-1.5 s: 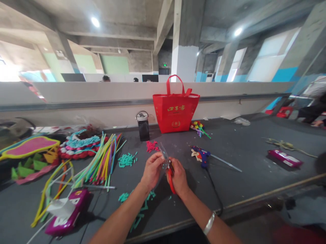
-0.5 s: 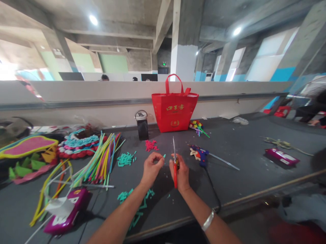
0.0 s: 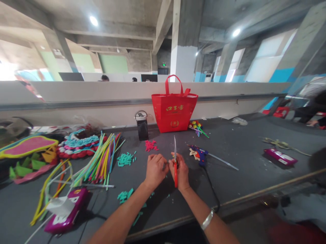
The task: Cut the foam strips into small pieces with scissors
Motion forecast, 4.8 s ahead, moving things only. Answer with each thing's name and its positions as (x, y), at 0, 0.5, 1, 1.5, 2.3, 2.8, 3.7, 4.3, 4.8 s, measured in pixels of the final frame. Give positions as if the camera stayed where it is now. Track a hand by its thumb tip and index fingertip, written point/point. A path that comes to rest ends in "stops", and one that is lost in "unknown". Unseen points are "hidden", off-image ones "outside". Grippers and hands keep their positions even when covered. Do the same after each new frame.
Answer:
red and yellow handled scissors: (176, 161) (179, 158) (177, 160) (168, 162) (165, 163) (166, 163) (180, 158) (179, 163) (180, 179)
short teal strip piece: (168, 163) (170, 163) (168, 164) (158, 153) (157, 154) (158, 155) (169, 166) (151, 162) hidden
left hand: (166, 163)/(168, 165) (166, 163)/(167, 163) (167, 167)/(167, 168) (158, 155)/(158, 156) (159, 156)/(159, 157) (159, 156)/(159, 157) (167, 167)/(167, 168) (148, 166)/(149, 167) (134, 158)/(135, 155)
right hand: (171, 161)/(173, 154) (175, 160)/(175, 153) (172, 161)/(171, 156) (170, 167)/(168, 157) (169, 168)/(166, 160) (169, 168)/(165, 160) (174, 160)/(174, 154) (175, 169)/(174, 164) (184, 184)/(178, 173)

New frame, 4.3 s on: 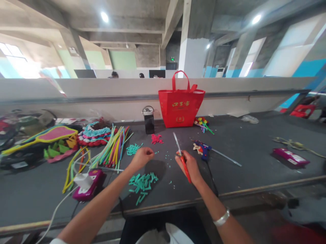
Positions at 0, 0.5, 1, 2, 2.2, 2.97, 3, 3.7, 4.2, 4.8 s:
red and yellow handled scissors: (181, 155) (182, 169) (189, 165) (190, 165) (190, 165) (189, 165) (189, 165) (179, 154) (181, 150) (176, 153)
left hand: (153, 155)/(154, 157) (140, 148)/(141, 145) (168, 143)/(169, 148) (184, 160)/(184, 165) (173, 167)/(173, 171) (152, 175)/(154, 177) (151, 175)/(154, 177) (168, 163)/(168, 162) (166, 159)/(166, 159) (167, 160)/(167, 160)
right hand: (178, 159)/(177, 155) (185, 173)/(180, 164) (189, 170)/(188, 160) (190, 169)/(190, 160) (189, 170)/(189, 160) (189, 170)/(188, 160) (189, 170)/(188, 160) (173, 158)/(175, 150) (173, 152)/(176, 146) (170, 156)/(172, 149)

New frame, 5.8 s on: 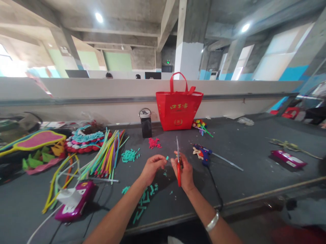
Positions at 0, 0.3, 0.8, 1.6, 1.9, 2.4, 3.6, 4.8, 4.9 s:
red and yellow handled scissors: (179, 160) (173, 160) (171, 161) (171, 162) (171, 162) (171, 161) (175, 160) hidden hidden
short teal strip piece: (167, 158) (162, 148) (164, 150) (166, 154) (166, 155) (166, 155) (166, 154) (172, 161) (172, 162)
left hand: (167, 162)/(166, 162) (164, 152)/(162, 151) (166, 154)/(165, 154) (167, 155)/(166, 156) (166, 155)/(165, 156) (167, 156)/(166, 157) (168, 158)/(167, 158) (173, 165)/(173, 166) (172, 165)/(172, 166)
right hand: (174, 161)/(175, 153) (174, 164)/(173, 151) (174, 166)/(170, 154) (173, 166)/(170, 158) (174, 166)/(170, 158) (174, 166)/(170, 157) (173, 161)/(175, 154) unknown

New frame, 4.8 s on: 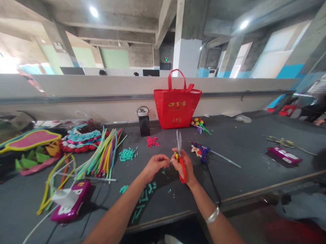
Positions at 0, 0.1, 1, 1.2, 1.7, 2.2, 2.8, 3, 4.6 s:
short teal strip piece: (170, 160) (169, 161) (161, 151) (162, 151) (162, 150) (164, 153) (165, 154) (166, 156) (170, 157)
left hand: (170, 164)/(171, 164) (170, 164)/(170, 164) (164, 153)/(164, 155) (164, 153)/(164, 154) (164, 154)/(164, 154) (165, 154)/(164, 155) (166, 155)/(165, 155) (167, 156)/(166, 157) (168, 160)/(168, 161)

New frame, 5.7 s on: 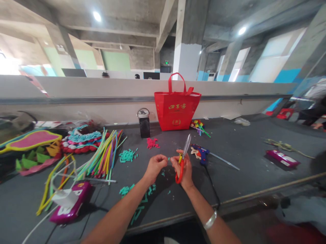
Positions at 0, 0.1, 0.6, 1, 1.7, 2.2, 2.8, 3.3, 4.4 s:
red and yellow handled scissors: (183, 158) (182, 159) (184, 159) (169, 160) (168, 162) (168, 162) (168, 162) (180, 160) (175, 159)
short teal strip piece: (169, 159) (170, 161) (169, 158) (159, 151) (161, 151) (161, 152) (161, 153) (169, 159) (164, 153)
left hand: (168, 162)/(168, 163) (169, 163)/(169, 164) (168, 162)/(167, 163) (160, 154)/(160, 156) (162, 155)/(161, 156) (162, 154)/(161, 155) (162, 154)/(162, 155) (169, 162)/(169, 164) (165, 156)/(165, 157)
right hand: (173, 159)/(177, 153) (173, 159)/(177, 153) (176, 159)/(177, 153) (172, 167)/(169, 155) (170, 167)/(167, 157) (170, 167)/(167, 158) (170, 166)/(167, 158) (173, 161)/(174, 153) (173, 161)/(174, 153)

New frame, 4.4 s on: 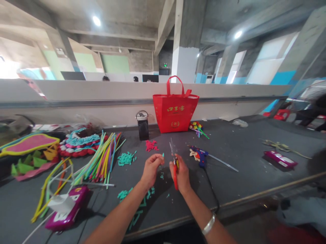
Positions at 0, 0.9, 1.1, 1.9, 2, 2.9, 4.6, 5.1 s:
red and yellow handled scissors: (174, 161) (166, 163) (167, 163) (167, 164) (167, 164) (169, 163) hidden (184, 172)
short teal strip piece: hidden hidden hidden hidden hidden hidden (151, 191) (162, 179)
left hand: (163, 159)/(164, 160) (161, 156)/(161, 157) (161, 156)/(161, 156) (161, 157)/(161, 157) (161, 157)/(161, 157) (165, 156)/(164, 156) (147, 192)/(152, 191) (158, 184)/(160, 182)
right hand: (172, 163)/(173, 155) (169, 169)/(167, 160) (170, 169)/(166, 160) (170, 170)/(166, 161) (170, 170)/(166, 161) (171, 169)/(169, 164) unknown

